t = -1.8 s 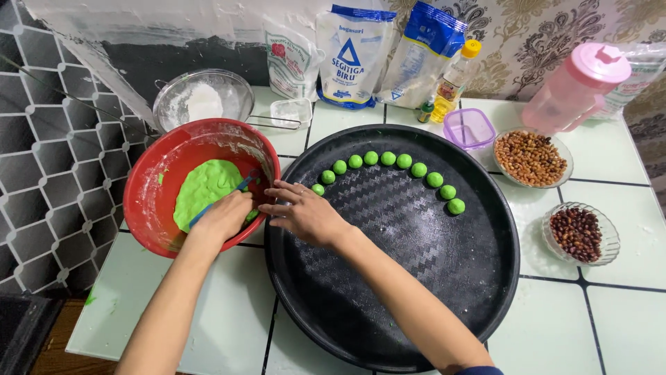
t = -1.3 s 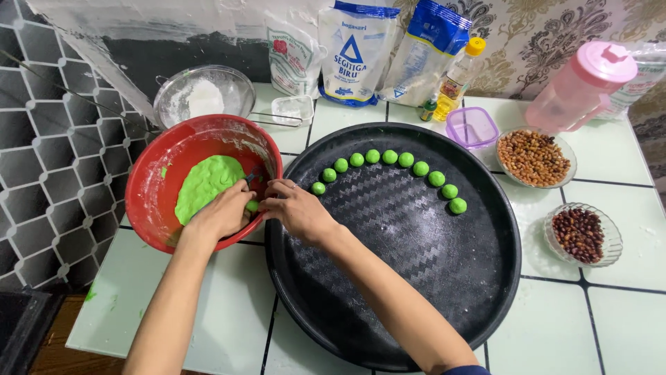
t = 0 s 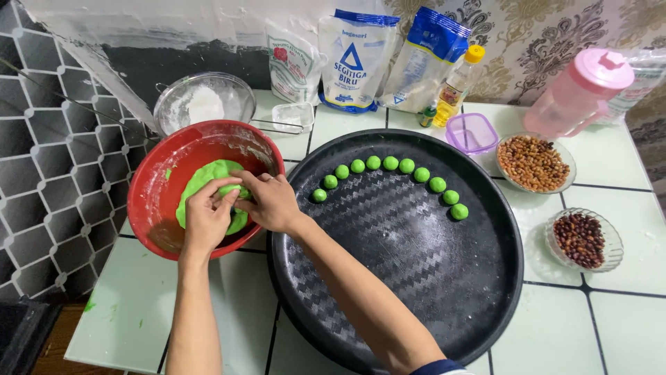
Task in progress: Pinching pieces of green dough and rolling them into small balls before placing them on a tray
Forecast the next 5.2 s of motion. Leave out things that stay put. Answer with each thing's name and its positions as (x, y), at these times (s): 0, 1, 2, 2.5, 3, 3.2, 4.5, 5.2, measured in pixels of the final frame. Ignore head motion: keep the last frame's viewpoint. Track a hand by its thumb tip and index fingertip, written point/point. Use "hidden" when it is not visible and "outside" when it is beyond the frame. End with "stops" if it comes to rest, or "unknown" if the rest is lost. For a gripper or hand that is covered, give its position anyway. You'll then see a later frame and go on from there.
small piece of green dough: (231, 192) (199, 185) (183, 184) (229, 174) (407, 230) (410, 247) (402, 286) (399, 283)
left hand: (235, 190)/(239, 181) (215, 183)/(200, 166) (194, 177)/(177, 168) (240, 186)/(222, 154) (395, 272)/(375, 200) (388, 248)/(379, 216) (402, 280)/(409, 276) (386, 278)/(387, 278)
right hand: (235, 207)/(232, 174) (238, 199)/(242, 197) (236, 205)/(236, 175) (294, 195)/(283, 183) (395, 228)/(397, 202) (402, 240)/(396, 232) (401, 276)/(388, 263) (387, 285)/(382, 274)

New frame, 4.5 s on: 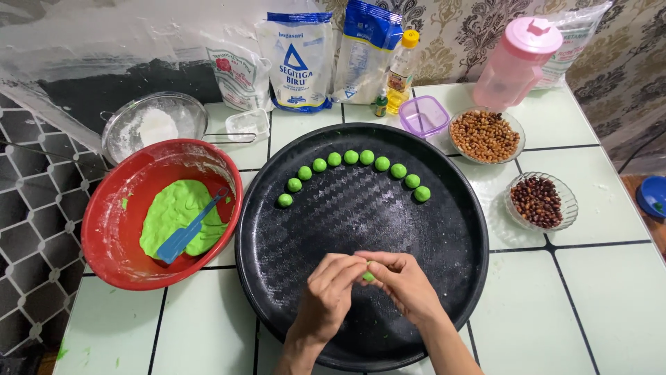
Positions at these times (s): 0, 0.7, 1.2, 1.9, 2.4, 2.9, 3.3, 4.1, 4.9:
small piece of green dough: (367, 275) (364, 273) (396, 249) (381, 243) (368, 239) (316, 250) (336, 249) (401, 241) (395, 209)
left hand: (363, 270)/(368, 265) (346, 271)/(348, 270) (172, 231)/(172, 210) (393, 277)/(389, 242) (364, 248)/(369, 236) (302, 239)/(327, 252) (332, 237)/(350, 240) (407, 241)/(414, 228) (392, 221)/(384, 202)
right hand: (367, 265)/(355, 255) (354, 276)/(349, 267) (414, 239)/(394, 238) (388, 244)/(381, 219) (405, 266)/(377, 234) (392, 257)/(390, 248) (389, 247)/(383, 227) (395, 244)/(400, 217) (411, 211)/(408, 195)

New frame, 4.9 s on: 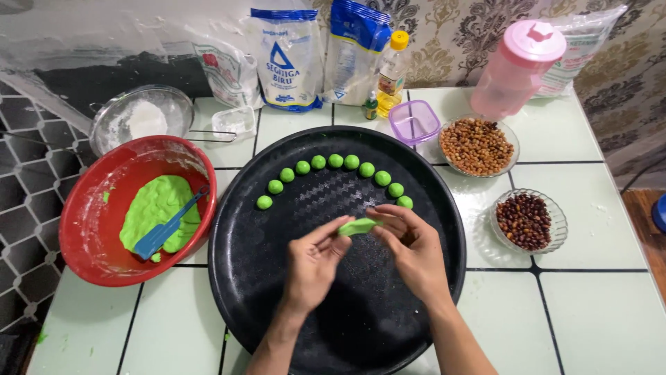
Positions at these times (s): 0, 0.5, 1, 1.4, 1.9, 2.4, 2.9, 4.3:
small piece of green dough: (358, 226) (296, 227) (318, 223) (323, 229) (322, 213) (320, 215) (317, 199) (325, 193)
left hand: (350, 240)/(349, 217) (299, 236)/(296, 209) (314, 231)/(320, 204) (328, 243)/(333, 214) (310, 219)/(317, 199) (316, 214)/(318, 205) (306, 207)/(315, 188) (300, 218)/(320, 182)
right hand: (374, 229)/(374, 212) (328, 244)/(317, 217) (318, 240)/(329, 191) (323, 235)/(337, 192) (329, 220)/(334, 192) (314, 226)/(324, 187) (316, 223)/(348, 170) (347, 215)/(364, 171)

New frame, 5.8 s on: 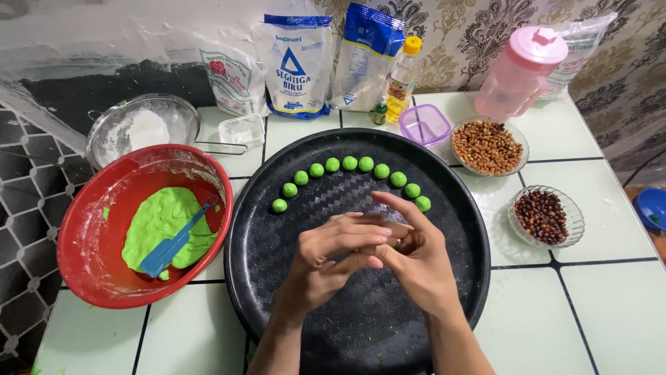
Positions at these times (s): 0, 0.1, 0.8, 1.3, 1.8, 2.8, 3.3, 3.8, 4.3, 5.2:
small piece of green dough: hidden (375, 245) (313, 212) (365, 227) (368, 221) (366, 225) (374, 196) (368, 223) (354, 224) (374, 221)
left hand: (380, 262)/(383, 241) (372, 248)/(375, 238) (301, 218)/(328, 218) (354, 265)/(343, 173) (353, 216)/(361, 206) (378, 237)/(379, 210) (373, 229)/(369, 187) (359, 228)/(374, 207) (339, 218)/(346, 213) (346, 238)/(335, 174)
right hand: (368, 244)/(372, 198) (370, 251)/(372, 184) (389, 220)/(369, 205) (371, 226)/(374, 193) (378, 219)/(386, 193) (364, 230)/(378, 191) (385, 237)/(414, 180) (358, 239)/(369, 185) (365, 234)/(376, 196) (368, 227)/(381, 187)

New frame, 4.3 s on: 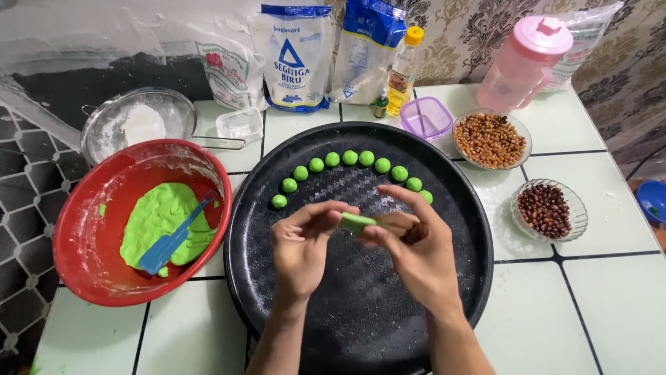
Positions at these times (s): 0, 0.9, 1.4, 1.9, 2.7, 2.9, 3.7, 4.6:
small piece of green dough: (357, 221) (377, 217) (369, 202) (346, 210) (371, 187) (332, 193) (378, 219) (329, 202)
left hand: (341, 215)/(348, 210) (349, 237)/(337, 170) (346, 213)/(360, 186) (341, 208)/(344, 181) (354, 221)/(361, 177) (336, 204)/(332, 173) (373, 232)/(367, 181) (321, 204)/(325, 185)
right hand: (368, 231)/(379, 192) (371, 224)/(383, 182) (377, 211)/(398, 169) (386, 219)/(384, 175) (374, 223)/(398, 171) (378, 255)/(365, 187) (372, 229)/(390, 184) (468, 204)/(391, 175)

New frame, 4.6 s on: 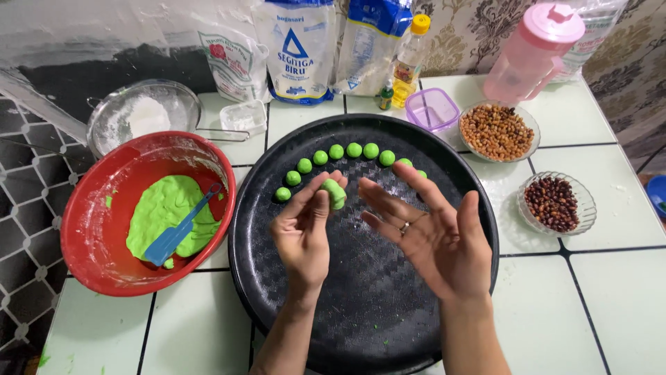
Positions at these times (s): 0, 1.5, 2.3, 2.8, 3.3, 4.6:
small piece of green dough: (333, 194) (364, 210) (353, 199) (386, 216) (394, 204) (368, 212)
left hand: (324, 196)/(328, 177) (375, 223)/(369, 188) (349, 204)/(356, 177) (389, 240)/(377, 181) (371, 219)/(386, 191) (344, 228)/(378, 194)
right hand: (474, 195)/(396, 166) (374, 233)/(379, 184) (435, 226)/(439, 191) (380, 228)/(399, 173) (400, 211)/(414, 167) (370, 230)/(377, 179)

